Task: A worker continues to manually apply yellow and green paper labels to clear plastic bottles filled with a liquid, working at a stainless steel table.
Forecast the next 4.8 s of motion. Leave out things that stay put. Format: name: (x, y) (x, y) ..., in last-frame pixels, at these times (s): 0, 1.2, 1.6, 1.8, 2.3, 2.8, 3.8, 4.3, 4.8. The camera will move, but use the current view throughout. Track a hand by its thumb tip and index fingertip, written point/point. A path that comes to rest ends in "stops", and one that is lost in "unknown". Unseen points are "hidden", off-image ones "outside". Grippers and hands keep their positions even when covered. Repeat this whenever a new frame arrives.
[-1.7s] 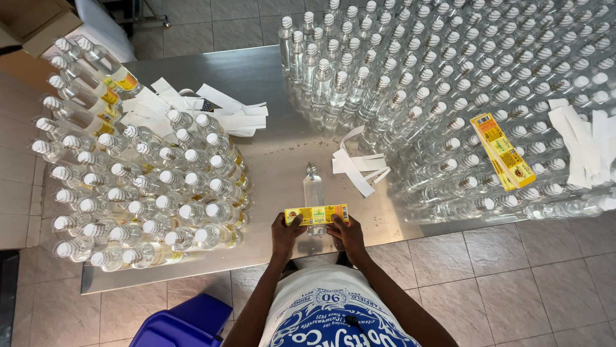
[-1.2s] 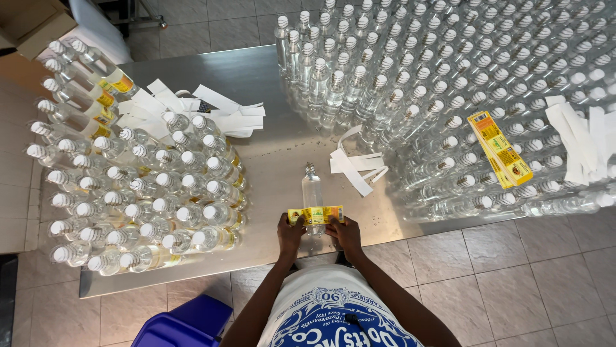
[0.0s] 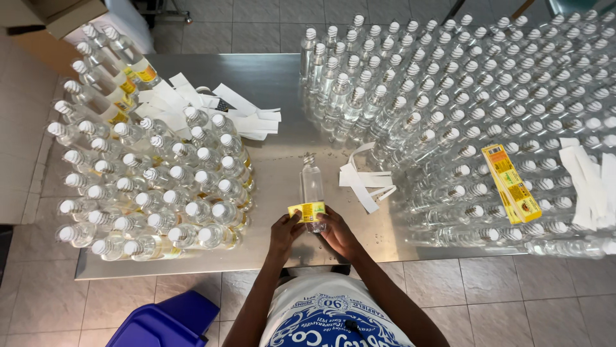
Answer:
clear plastic bottle with white cap: (312, 193) (255, 217) (249, 214) stops
clear plastic bottle with white cap: hidden hidden hidden hidden hidden hidden (356, 229) (330, 220) (341, 219)
yellow and green paper label: (308, 212) (260, 223) (257, 218) stops
yellow and green paper label: hidden hidden hidden (510, 175) (514, 170) (332, 214) (307, 215) (309, 226) (336, 220)
left hand: (302, 214)/(299, 217) (273, 228)/(252, 222) (270, 224)/(249, 233) (269, 227)/(258, 235) (316, 219)/(311, 215) (333, 218)/(334, 218) (303, 218)/(299, 207) (299, 208)/(329, 209) (328, 210)/(339, 211)
right hand: (315, 217)/(312, 207) (374, 210)/(372, 196) (510, 191)/(523, 180) (513, 185)/(523, 176) (521, 185)/(527, 187) (391, 224)/(389, 220) (347, 225)/(365, 218) (320, 212)/(336, 204) (344, 206)/(343, 206)

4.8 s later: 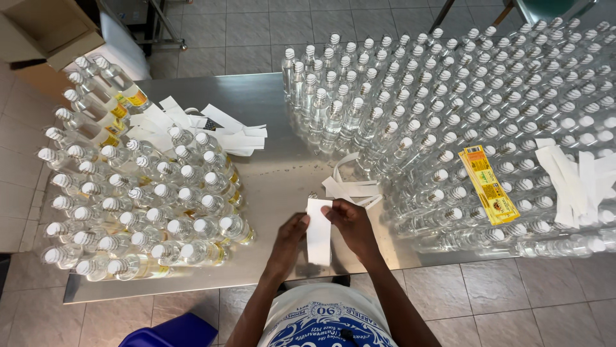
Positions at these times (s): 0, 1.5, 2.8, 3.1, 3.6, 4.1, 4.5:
yellow and green paper label: (319, 230) (339, 243) (325, 220) (325, 219) (329, 224) (317, 247) (317, 234)
left hand: (309, 221)/(321, 221) (325, 229)/(330, 230) (321, 231)/(319, 222) (315, 229)/(315, 224) (316, 228)/(322, 226) (313, 225)/(316, 220) (310, 222)/(314, 217)
right hand: (327, 216)/(325, 216) (342, 218)/(339, 219) (340, 230)/(332, 218) (324, 235)/(325, 213) (322, 239)/(328, 212) (337, 228)/(334, 221) (335, 232)/(332, 232)

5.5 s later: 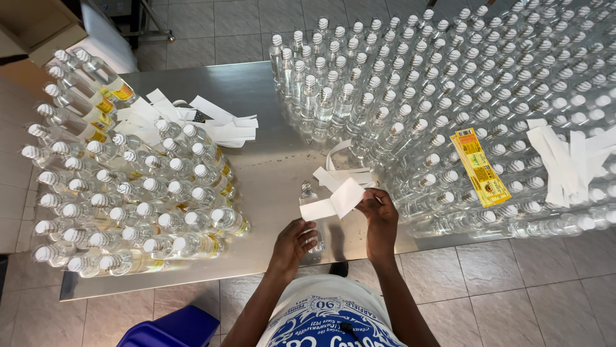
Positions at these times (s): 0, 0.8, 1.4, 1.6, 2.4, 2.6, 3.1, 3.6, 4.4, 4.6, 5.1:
yellow and green paper label: (319, 209) (330, 238) (323, 228) (323, 235) (324, 214) (316, 202) (290, 200) (304, 208) (321, 221) (319, 227) (317, 232)
white backing paper strip: (347, 196) (335, 187) stops
white backing paper strip: hidden hidden hidden hidden (350, 208) (359, 196) (370, 184) stops
left hand: (300, 227)/(304, 222) (328, 222)/(331, 217) (323, 219)/(329, 215) (321, 220)/(328, 216) (308, 216)/(313, 213) (293, 217)/(298, 212) (273, 219)/(270, 207) (282, 221)/(288, 204) (296, 230)/(294, 230) (298, 235)/(294, 235) (300, 237)/(283, 229)
right hand: (368, 201)/(366, 199) (336, 217)/(332, 214) (335, 217)/(331, 210) (339, 215)/(334, 211) (342, 206)/(331, 193) (368, 187)/(358, 185) (368, 198)/(370, 199) (309, 230)/(308, 207) (339, 247)/(340, 226) (344, 230)/(342, 229) (335, 230)/(337, 234)

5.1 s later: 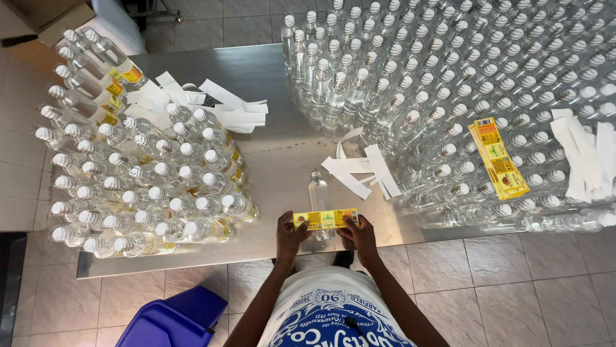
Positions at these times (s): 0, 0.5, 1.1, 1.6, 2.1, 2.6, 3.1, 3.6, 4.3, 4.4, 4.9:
clear plastic bottle with white cap: (321, 203) (321, 203) (321, 203) (319, 203) (318, 200) (313, 188) (307, 197) (272, 185) (245, 174) stops
yellow and green paper label: (325, 220) (325, 220) (324, 221) (321, 221) (316, 215) (308, 209) (308, 215) (284, 201) (253, 181) stops
left hand: (308, 225)/(291, 216) (311, 225)/(292, 214) (311, 225)/(295, 214) (311, 223)/(296, 211) (310, 218)/(294, 208) (300, 212)/(281, 207) (314, 228)/(296, 200) (288, 219)/(263, 204) (304, 200)/(294, 183) (320, 186)/(311, 169) (395, 200)/(394, 184)
right hand: (344, 219)/(345, 223) (340, 217)/(345, 219) (338, 217)/(343, 219) (334, 220)/(343, 212) (325, 208)/(323, 207) (309, 210)/(307, 204) (305, 226)/(302, 200) (263, 201)/(264, 175) (417, 178)/(411, 168) (475, 164)/(473, 158) (509, 155)/(515, 154)

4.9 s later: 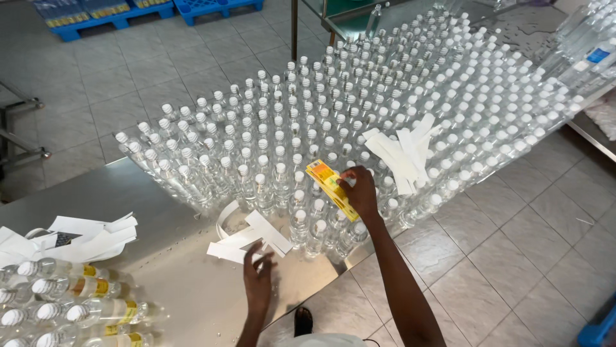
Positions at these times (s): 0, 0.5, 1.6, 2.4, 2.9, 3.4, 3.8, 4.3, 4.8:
yellow and green paper label: (332, 185) (258, 233) (183, 285) (154, 284) (155, 309) (178, 275) (214, 265) (215, 267) (225, 288)
left hand: (267, 264)/(262, 248) (249, 246)/(246, 238) (176, 297)/(182, 287) (133, 312)/(133, 305) (143, 291)/(151, 280) (186, 276)/(189, 261) (204, 268)/(210, 264) (198, 277)/(213, 255) (199, 274)/(215, 255)
right hand: (339, 184)/(343, 182) (277, 255)/(278, 250) (182, 305)/(173, 282) (206, 271)/(203, 271) (200, 274)/(196, 262) (211, 258)/(208, 256) (220, 265)/(216, 266) (225, 267)/(222, 265) (224, 275)/(218, 274)

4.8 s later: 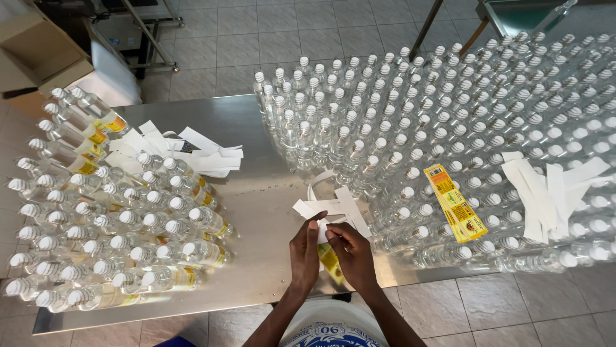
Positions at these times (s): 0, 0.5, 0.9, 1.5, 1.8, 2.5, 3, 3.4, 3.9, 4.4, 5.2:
clear plastic bottle with white cap: hidden hidden hidden hidden hidden (355, 219) (304, 246) (301, 246) (270, 244) (270, 244) (279, 236)
yellow and green paper label: (328, 251) (323, 231) (317, 237) (412, 234) (473, 262) (420, 258) (330, 242) (337, 236) (317, 225) (284, 254) (296, 239)
left hand: (314, 229)/(326, 216) (323, 240)/(323, 215) (305, 234)/(323, 218) (291, 210)/(304, 208) (336, 214)/(329, 195) (357, 239)/(340, 218) (313, 249)/(293, 233) (305, 247)/(298, 243) (300, 258)/(303, 247) (245, 243)/(275, 239) (310, 249)/(281, 230)
right hand: (330, 238)/(324, 234) (330, 240)/(327, 233) (323, 244)/(318, 237) (450, 253)/(447, 248) (499, 280)/(494, 272) (439, 268)/(431, 261) (350, 244)/(345, 239) (351, 244)/(350, 237) (305, 261)/(303, 250) (317, 275)/(308, 270) (335, 235)/(330, 232)

